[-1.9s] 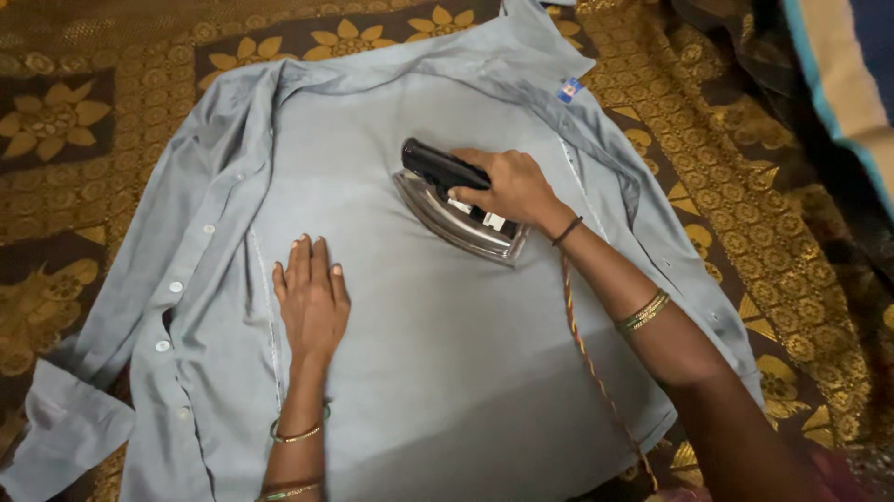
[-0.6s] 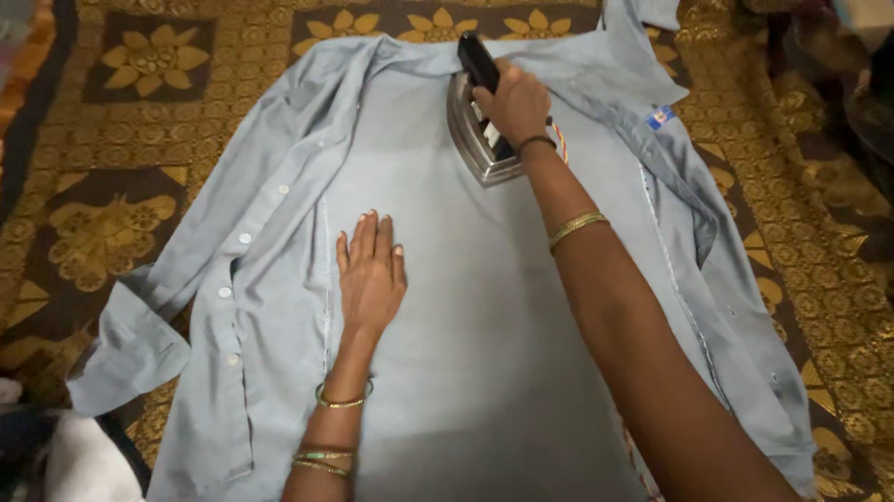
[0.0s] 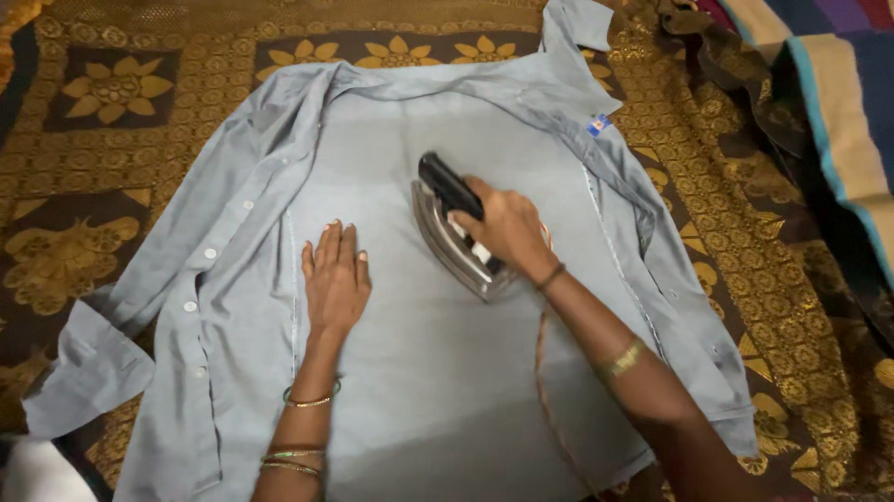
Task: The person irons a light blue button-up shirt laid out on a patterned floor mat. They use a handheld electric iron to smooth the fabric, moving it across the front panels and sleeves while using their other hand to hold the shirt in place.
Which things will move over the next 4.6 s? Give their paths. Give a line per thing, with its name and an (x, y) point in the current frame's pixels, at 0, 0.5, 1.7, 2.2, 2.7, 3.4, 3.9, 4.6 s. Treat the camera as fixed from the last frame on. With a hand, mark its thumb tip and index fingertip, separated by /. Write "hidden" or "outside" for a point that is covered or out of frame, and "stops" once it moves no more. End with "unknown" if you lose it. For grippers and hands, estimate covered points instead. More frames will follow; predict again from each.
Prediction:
metal electric iron with black handle: (465, 231) (463, 243) (383, 169) (412, 271) (406, 268) (328, 194) (345, 226) (371, 305)
left hand: (361, 256)/(348, 227) (361, 253)/(350, 224) (363, 258)/(351, 231) (312, 254)/(295, 231) (310, 261)/(275, 226) (316, 268)/(277, 228) (310, 269)/(276, 227) (241, 239)/(264, 225)
right hand: (454, 217)/(465, 181) (455, 229)/(464, 190) (367, 146)/(380, 121) (406, 261)/(414, 217) (400, 255)/(405, 218) (309, 173)/(319, 134) (327, 209)/(336, 175) (365, 300)/(359, 257)

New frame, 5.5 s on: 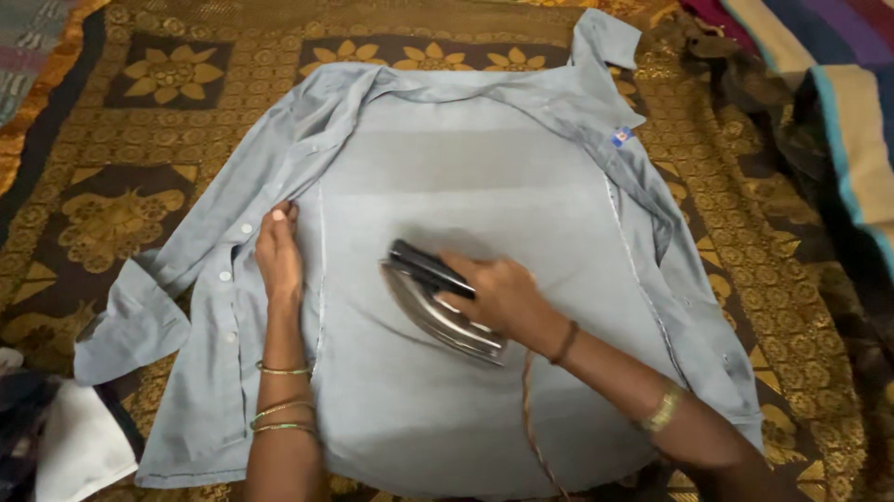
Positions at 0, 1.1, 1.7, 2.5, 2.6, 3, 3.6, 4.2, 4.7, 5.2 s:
metal electric iron with black handle: (444, 304) (504, 236) (477, 175) (593, 290) (593, 287) (588, 251) (577, 184) (576, 167) (599, 259) (603, 304)
left hand: (276, 212)/(287, 204) (406, 252)/(367, 219) (400, 251)/(363, 219) (394, 247)/(361, 215) stops
right hand: (440, 297)/(439, 254) (498, 222)/(503, 176) (464, 144)/(477, 108) (599, 272)/(620, 230) (599, 267)/(620, 226) (596, 230)/(615, 194) (577, 156)/(595, 132) (572, 143)/(597, 115) (598, 240)/(633, 200) (605, 295)/(635, 247)

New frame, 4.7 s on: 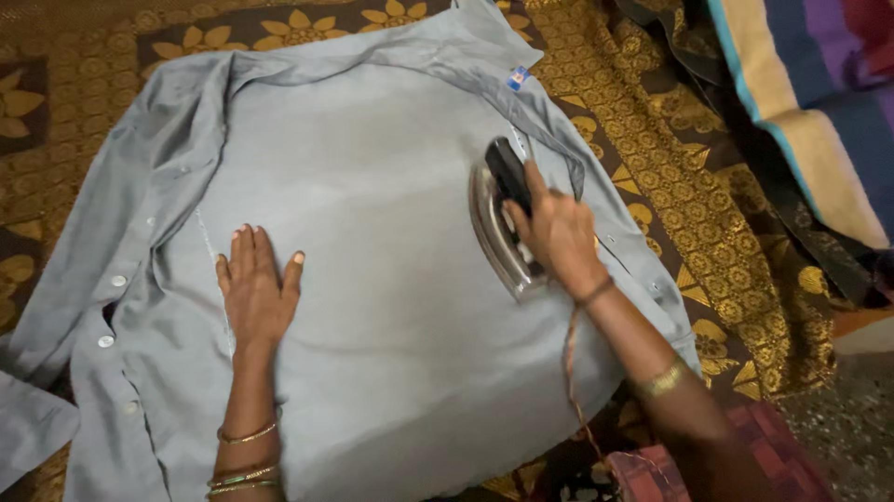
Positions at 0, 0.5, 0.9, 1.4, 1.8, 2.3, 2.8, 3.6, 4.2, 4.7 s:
metal electric iron with black handle: (513, 224) (523, 271) (504, 255) (433, 189) (393, 142) (401, 192) (385, 184) (370, 201) (375, 236) (336, 190)
right hand: (508, 205)/(531, 157) (523, 262)/(541, 207) (507, 243)/(509, 190) (421, 174)/(422, 130) (375, 116)/(385, 79) (386, 183)/(380, 127) (365, 165)/(363, 123) (347, 187)/(343, 143) (361, 222)/(353, 177) (314, 168)/(315, 129)

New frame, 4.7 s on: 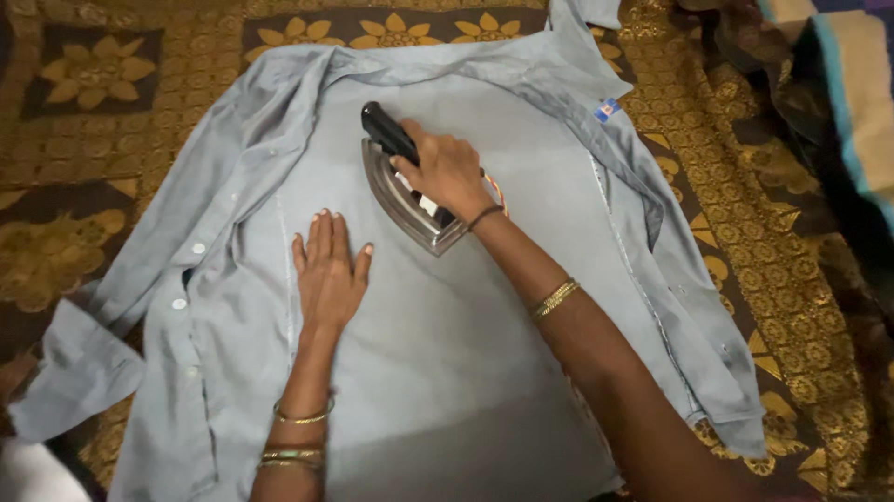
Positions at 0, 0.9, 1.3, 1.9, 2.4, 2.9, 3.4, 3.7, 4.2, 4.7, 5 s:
metal electric iron with black handle: (412, 187) (504, 331) (523, 374) (444, 372) (471, 376) (584, 376) (540, 344) (495, 312) (473, 315) (442, 355) (408, 348)
left hand: (367, 248)/(335, 217) (365, 252)/(337, 220) (368, 248)/(341, 216) (356, 250)/(340, 220) (345, 255)/(333, 224) (341, 258)/(331, 227) (344, 255)/(336, 225) (343, 255)/(334, 224) (344, 255)/(335, 225) (327, 240)/(334, 225) (317, 233)/(337, 224)
right hand: (396, 162)/(403, 126) (509, 332)/(513, 274) (545, 400)/(521, 338) (455, 394)/(428, 341) (474, 394)/(457, 332) (601, 367)/(606, 316) (552, 342)/(554, 298) (495, 305)/(497, 264) (472, 319)/(464, 268) (444, 367)/(426, 320) (399, 359)/(384, 316)

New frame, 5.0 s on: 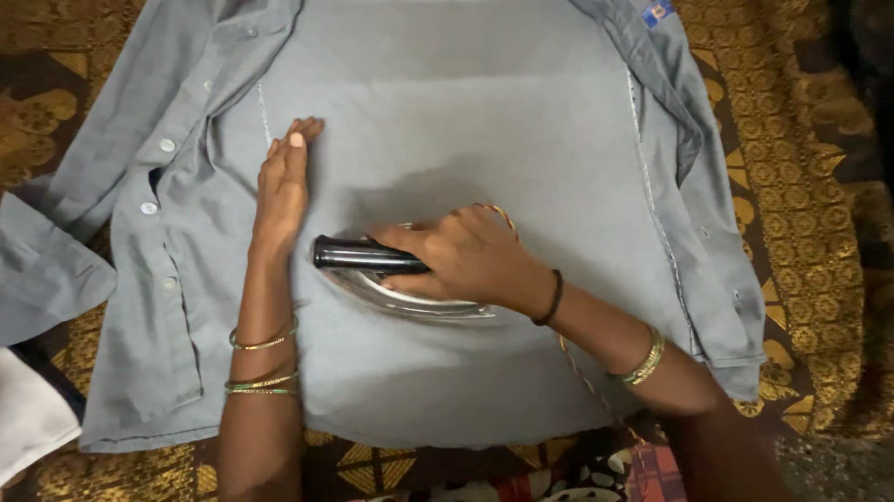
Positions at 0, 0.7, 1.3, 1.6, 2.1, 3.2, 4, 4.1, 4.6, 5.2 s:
metal electric iron with black handle: (398, 275) (494, 277) (592, 249) (593, 170) (568, 54) (590, 207) (563, 170) (551, 142) (504, 14) (506, 58)
left hand: (296, 135)/(322, 126) (328, 158)/(325, 130) (332, 158)/(324, 123) (334, 160)/(325, 124) (335, 158)/(325, 121) (332, 159)/(321, 122) (334, 159)/(322, 123) (334, 160)/(322, 124) (333, 160)/(321, 123) (327, 158)/(315, 122)
right hand: (388, 286)/(373, 238) (493, 278)/(500, 228) (612, 252)/(632, 197) (605, 165)/(629, 106) (576, 29)/outside (598, 211)/(635, 148) (568, 160)/(585, 96) (554, 126)/(571, 63) outside (502, 40)/outside

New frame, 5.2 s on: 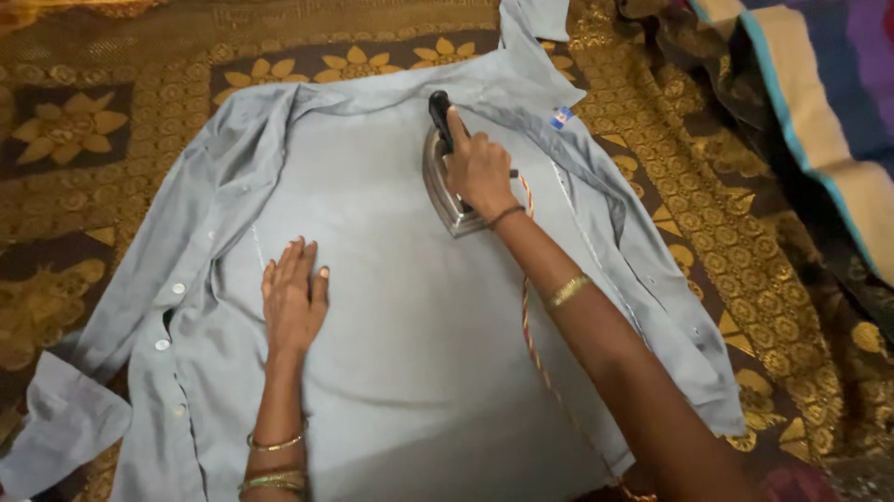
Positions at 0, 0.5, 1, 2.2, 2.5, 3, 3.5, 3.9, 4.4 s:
metal electric iron with black handle: (455, 173) (476, 322) (436, 262) (414, 326) (395, 306) (316, 236) (316, 250) (342, 321) (370, 347)
left hand: (322, 271)/(311, 244) (323, 270)/(313, 244) (326, 271)/(315, 244) (301, 271)/(282, 240) (280, 273)/(262, 244) (252, 269)/(249, 249) (247, 267)/(253, 248) (243, 270)/(251, 252) (232, 274)/(247, 253)
right hand: (450, 161)/(455, 106) (484, 323)/(479, 275) (439, 257)/(431, 209) (421, 326)/(404, 277) (399, 302)/(382, 254) (302, 228)/(286, 176) (299, 237)/(288, 188) (337, 313)/(314, 263) (367, 341)/(342, 303)

